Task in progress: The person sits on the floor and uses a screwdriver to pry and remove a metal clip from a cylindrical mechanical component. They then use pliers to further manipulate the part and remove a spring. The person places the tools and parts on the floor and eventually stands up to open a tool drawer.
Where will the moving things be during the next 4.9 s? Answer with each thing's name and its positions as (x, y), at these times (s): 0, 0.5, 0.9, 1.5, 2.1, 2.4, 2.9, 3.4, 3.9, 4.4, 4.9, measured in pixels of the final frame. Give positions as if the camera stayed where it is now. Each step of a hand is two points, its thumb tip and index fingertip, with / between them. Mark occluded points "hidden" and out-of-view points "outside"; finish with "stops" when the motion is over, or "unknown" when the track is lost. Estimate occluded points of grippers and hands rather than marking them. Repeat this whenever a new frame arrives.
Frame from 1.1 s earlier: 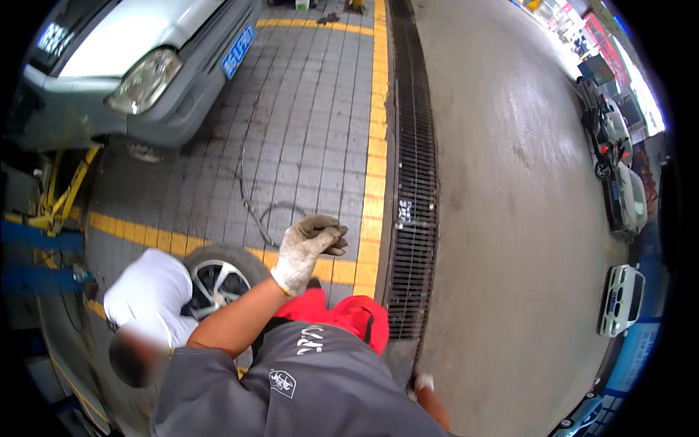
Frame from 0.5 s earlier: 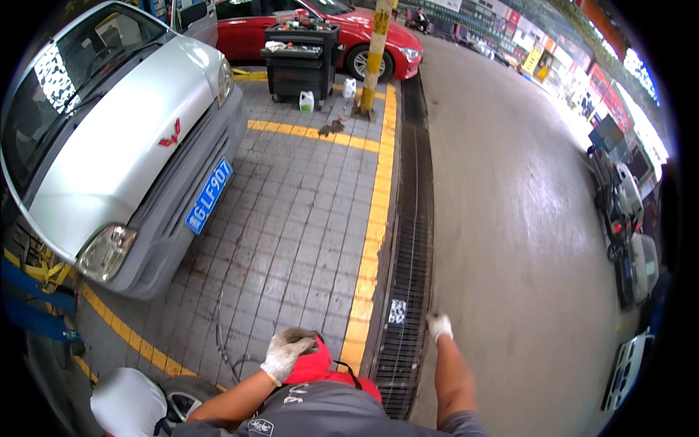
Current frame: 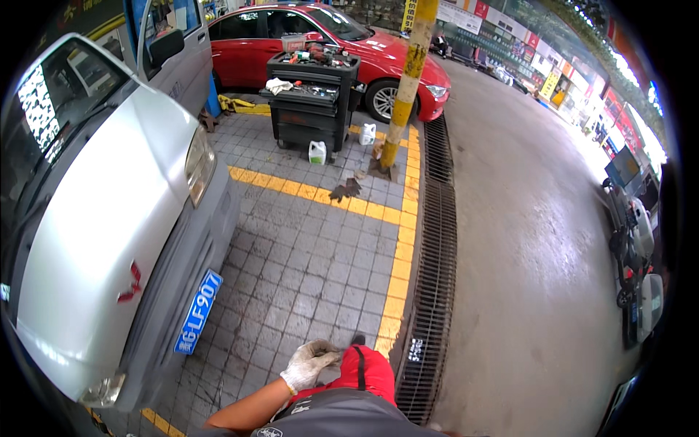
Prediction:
white cloth rag: (278, 85) (278, 85) (278, 85) (275, 84) (304, 87) (325, 86) (319, 85) stops
left hand: (333, 356)/(335, 353) (296, 203)/(294, 203) (294, 128)/(293, 129) (266, 98)/(264, 98) (267, 88)/(266, 90) (270, 90)/(270, 92) (262, 91)/(262, 92) (270, 100)/(269, 100) (275, 94)/(274, 94) (261, 108)/(260, 108) (243, 127)/(241, 125)
right hand: (426, 405)/(428, 406) (373, 158)/(375, 164) (329, 111)/(330, 111) (279, 89)/(282, 84) (305, 77)/(310, 76) (312, 78)/(321, 78) (304, 96)/(308, 101) (304, 103)/(307, 109) (305, 108)/(307, 111) (320, 116)/(317, 117) (324, 107)/(322, 108)

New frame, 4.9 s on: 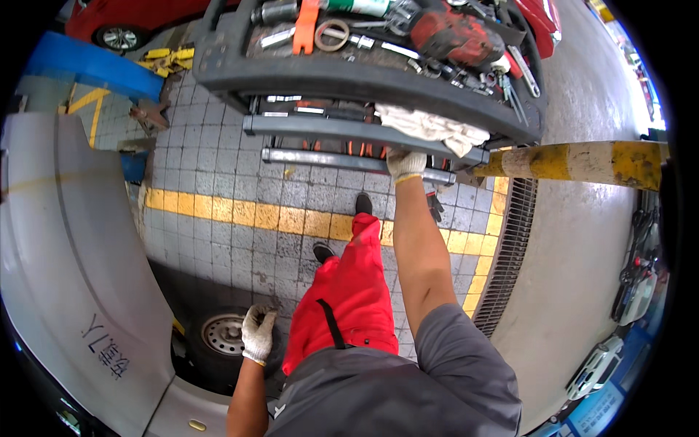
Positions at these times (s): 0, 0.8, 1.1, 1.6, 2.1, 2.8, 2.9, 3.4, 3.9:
tool drawer with orange pliers and screwdrivers: (356, 160) (361, 185) stops
left hand: (272, 313)/(269, 314) (299, 312)/(299, 309) (298, 311)/(300, 308) (294, 307)/(288, 297) (296, 303)/(295, 295) (289, 302)/(292, 293) (285, 303)/(291, 294) (289, 298)/(298, 294) (293, 286)/(298, 278)
right hand: (419, 132)/(409, 123) (360, 224)/(367, 218) (357, 226)/(367, 221) (358, 230)/(368, 227) (354, 227)/(369, 226) (358, 231)/(366, 224) (356, 237)/(366, 227) (416, 222)/(434, 213) (379, 226)/(379, 218)

